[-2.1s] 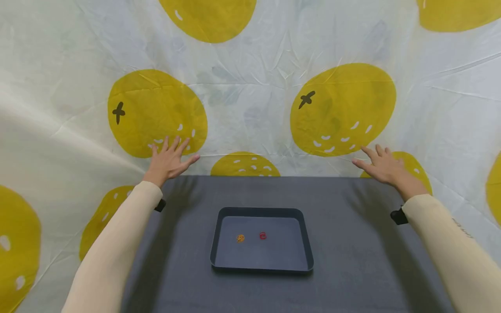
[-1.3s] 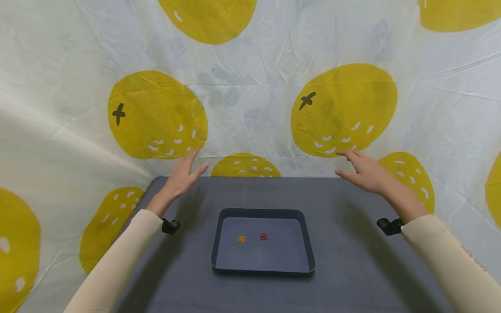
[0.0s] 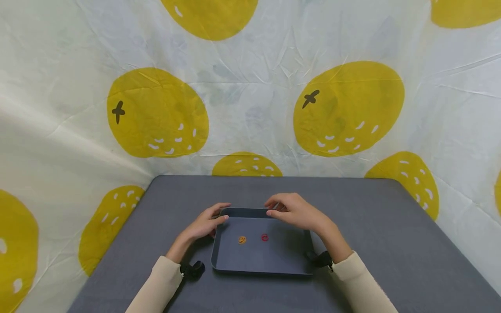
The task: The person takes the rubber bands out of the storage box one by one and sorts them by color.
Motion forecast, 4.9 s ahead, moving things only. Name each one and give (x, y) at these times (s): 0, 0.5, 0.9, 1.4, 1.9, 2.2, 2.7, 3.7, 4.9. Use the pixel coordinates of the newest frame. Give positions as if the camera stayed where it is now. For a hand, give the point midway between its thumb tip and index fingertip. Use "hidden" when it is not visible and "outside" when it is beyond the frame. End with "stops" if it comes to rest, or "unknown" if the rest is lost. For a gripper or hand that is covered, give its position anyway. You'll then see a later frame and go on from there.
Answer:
yellow rubber band: hidden hidden hidden hidden hidden hidden (241, 242) (241, 239) (247, 228)
right hand: (270, 213) (252, 222) (248, 217) (247, 232) (245, 242) (244, 244) (245, 243) (245, 239) (251, 228)

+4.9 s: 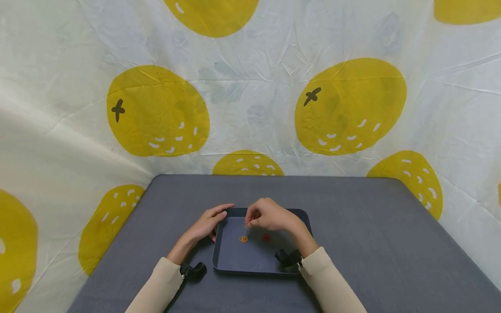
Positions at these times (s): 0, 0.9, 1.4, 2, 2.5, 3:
yellow rubber band: (247, 227) (288, 209) (318, 211) (332, 214) (337, 215) (334, 218)
right hand: (252, 227) (295, 212) (324, 213) (338, 215) (344, 215) (342, 218)

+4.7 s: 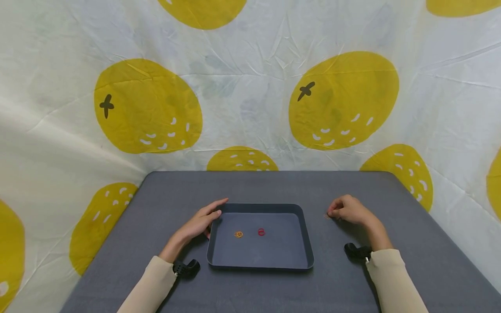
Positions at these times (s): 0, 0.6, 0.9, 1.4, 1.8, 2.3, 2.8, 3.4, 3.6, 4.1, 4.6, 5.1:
right hand: (334, 217) (332, 209) (329, 205) (319, 204) (304, 206) (280, 208) (256, 213) (243, 223) (242, 227) (244, 232) stops

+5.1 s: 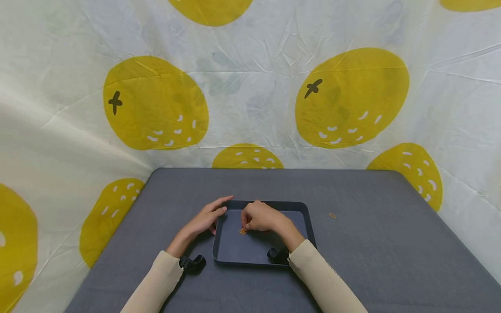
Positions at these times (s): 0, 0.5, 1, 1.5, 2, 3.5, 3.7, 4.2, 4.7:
yellow rubber band: (243, 230) (243, 230) (243, 229) (246, 225) (253, 216) (317, 202) (325, 203) (339, 208) (344, 215)
right hand: (249, 230) (250, 230) (250, 229) (252, 225) (258, 217) (324, 207) (332, 207) (345, 209) (351, 217)

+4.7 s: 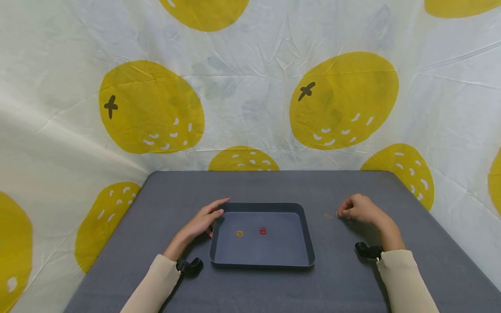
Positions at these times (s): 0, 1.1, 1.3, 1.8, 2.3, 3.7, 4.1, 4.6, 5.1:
right hand: (345, 217) (346, 217) (344, 215) (345, 216) (342, 210) (297, 205) (285, 205) (269, 207) (251, 213)

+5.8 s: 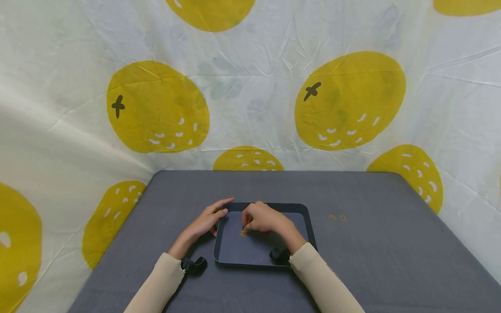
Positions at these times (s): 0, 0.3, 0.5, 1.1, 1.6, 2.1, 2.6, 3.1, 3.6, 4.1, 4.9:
yellow rubber band: hidden (244, 232) (244, 232) (244, 232) (245, 232) (245, 230) (246, 227) (248, 221) (264, 214) (284, 208) (316, 209)
right hand: (248, 230) (248, 232) (249, 233) (250, 234) (251, 232) (252, 230) (253, 227) (255, 222) (271, 216) (291, 211) (325, 212)

